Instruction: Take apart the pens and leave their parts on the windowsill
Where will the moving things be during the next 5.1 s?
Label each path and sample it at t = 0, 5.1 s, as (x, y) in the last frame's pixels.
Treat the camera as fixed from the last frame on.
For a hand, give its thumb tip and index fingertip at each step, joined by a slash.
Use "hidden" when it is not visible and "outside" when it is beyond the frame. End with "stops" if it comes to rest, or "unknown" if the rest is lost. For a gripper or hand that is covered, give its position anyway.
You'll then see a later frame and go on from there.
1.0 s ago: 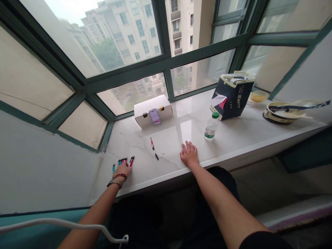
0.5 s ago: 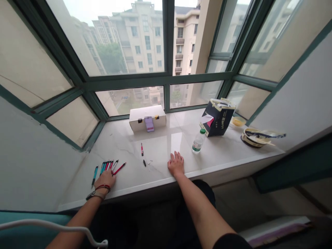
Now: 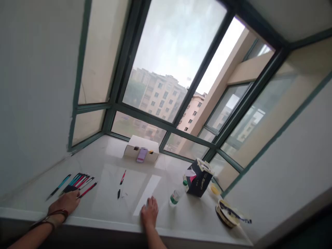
right hand: (146, 207)/(149, 199) (122, 240)/outside

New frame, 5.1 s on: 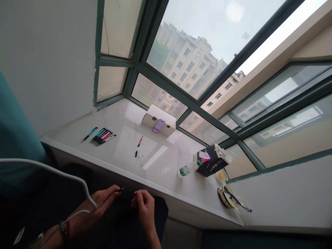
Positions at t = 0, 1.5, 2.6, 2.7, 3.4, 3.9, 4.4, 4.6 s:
red and black pen: hidden (154, 154) (154, 158) (154, 156) (154, 155) (152, 150) (152, 147) (152, 147)
right hand: (139, 193)/(134, 197) (145, 142)/(148, 144) (147, 142)/(147, 142) (147, 142)/(147, 141) (146, 138)/(145, 138) (152, 140)/(151, 142) (153, 145)/(154, 151) (153, 145)/(154, 151)

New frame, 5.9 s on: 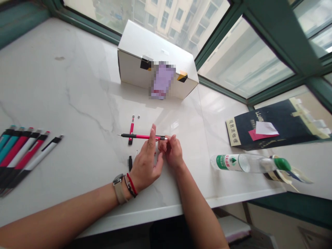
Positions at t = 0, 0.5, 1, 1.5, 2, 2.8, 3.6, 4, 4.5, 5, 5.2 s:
red and black pen: (144, 137) (145, 137) (151, 136) (139, 145) (140, 145) (141, 146) (141, 145) (140, 145) (146, 153) (156, 179) (158, 184)
left hand: (161, 155)/(154, 130) (163, 155)/(158, 131) (163, 146)/(162, 145) (151, 138)/(151, 155) (154, 139)/(152, 155) (153, 140)/(153, 154) (152, 140)/(153, 154) (151, 139)/(153, 153) (159, 150)/(156, 162) (171, 180)/(161, 183) (172, 187)/(162, 185)
right hand: (175, 134)/(166, 149) (168, 134)/(166, 149) (171, 132)/(171, 144) (163, 137)/(164, 148) (165, 137)/(164, 150) (165, 137)/(163, 144) (166, 137)/(165, 147) (165, 138)/(165, 146) (172, 133)/(164, 143) (152, 138)/(151, 137) (142, 134)/(141, 135)

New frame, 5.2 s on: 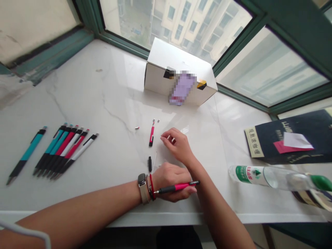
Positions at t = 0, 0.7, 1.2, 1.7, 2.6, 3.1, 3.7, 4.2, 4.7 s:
red and black pen: (179, 187) (180, 192) (182, 188) (184, 187) (186, 198) (188, 211) (188, 203) (187, 200) (186, 196)
red and silver pen push button: (137, 128) (131, 123) (142, 125) (142, 125) (142, 125) (151, 130) (163, 137) (158, 123) (157, 123)
left hand: (195, 191)/(182, 189) (197, 202)/(184, 191) (198, 198)/(186, 190) (198, 195)/(187, 188) (199, 207)/(187, 197) (196, 222)/(185, 212) (197, 211)/(186, 202) (199, 207)/(186, 199) (198, 204)/(185, 199)
right hand: (163, 137)/(162, 138) (138, 125)/(135, 126) (147, 117)/(142, 119) (146, 125)/(142, 127) (162, 149)/(160, 151) (150, 171)/(151, 171) (164, 138)/(161, 138) (160, 124)/(157, 124) (159, 125)/(156, 124)

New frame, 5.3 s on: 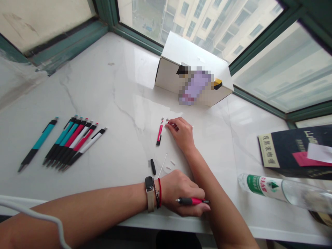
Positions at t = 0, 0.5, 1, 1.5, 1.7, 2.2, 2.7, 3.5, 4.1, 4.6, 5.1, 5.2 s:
red and black pen: (194, 201) (174, 154) (170, 150) (191, 142) (195, 142) (196, 139) (198, 140) stops
left hand: (208, 211)/(193, 204) (188, 152)/(188, 164) (184, 145)/(185, 156) (179, 143)/(182, 152) (185, 148)/(185, 156) (193, 156)/(187, 162) (189, 154)/(186, 164) (189, 149)/(186, 157) (185, 147)/(187, 157) (187, 147)/(189, 156) (192, 151)/(187, 151) (190, 149)/(188, 155)
right hand: (168, 125)/(167, 124) (197, 132)/(189, 141) (190, 139)/(189, 152) (210, 135)/(208, 147) (209, 133)/(207, 147) (195, 136)/(193, 149) (192, 138)/(192, 152) (196, 136)/(192, 150) (195, 137)/(191, 151) (195, 136)/(191, 151) stops

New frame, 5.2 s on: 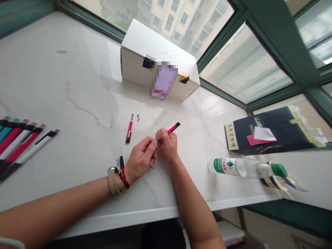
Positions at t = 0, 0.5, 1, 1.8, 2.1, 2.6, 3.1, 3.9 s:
red and black pen: (167, 133) (167, 133) (169, 133) (180, 127) (172, 127) (168, 130) (176, 127) (169, 129)
black pen grip with white refill: hidden hidden hidden (160, 140) (153, 136) (153, 136) (170, 161) (168, 157)
left hand: (156, 142)/(157, 148) (161, 146)/(154, 144) (154, 142)/(157, 152) (157, 143)/(154, 150) (151, 138)/(152, 146) (151, 138)/(154, 147) (164, 159)/(162, 170) (163, 157)/(161, 167)
right hand: (162, 129)/(163, 143) (163, 128)/(163, 142) (165, 127)/(165, 143) (180, 121)/(172, 130) (172, 123)/(159, 130) (167, 126)/(154, 132) (167, 124)/(164, 126) (166, 128)/(166, 125)

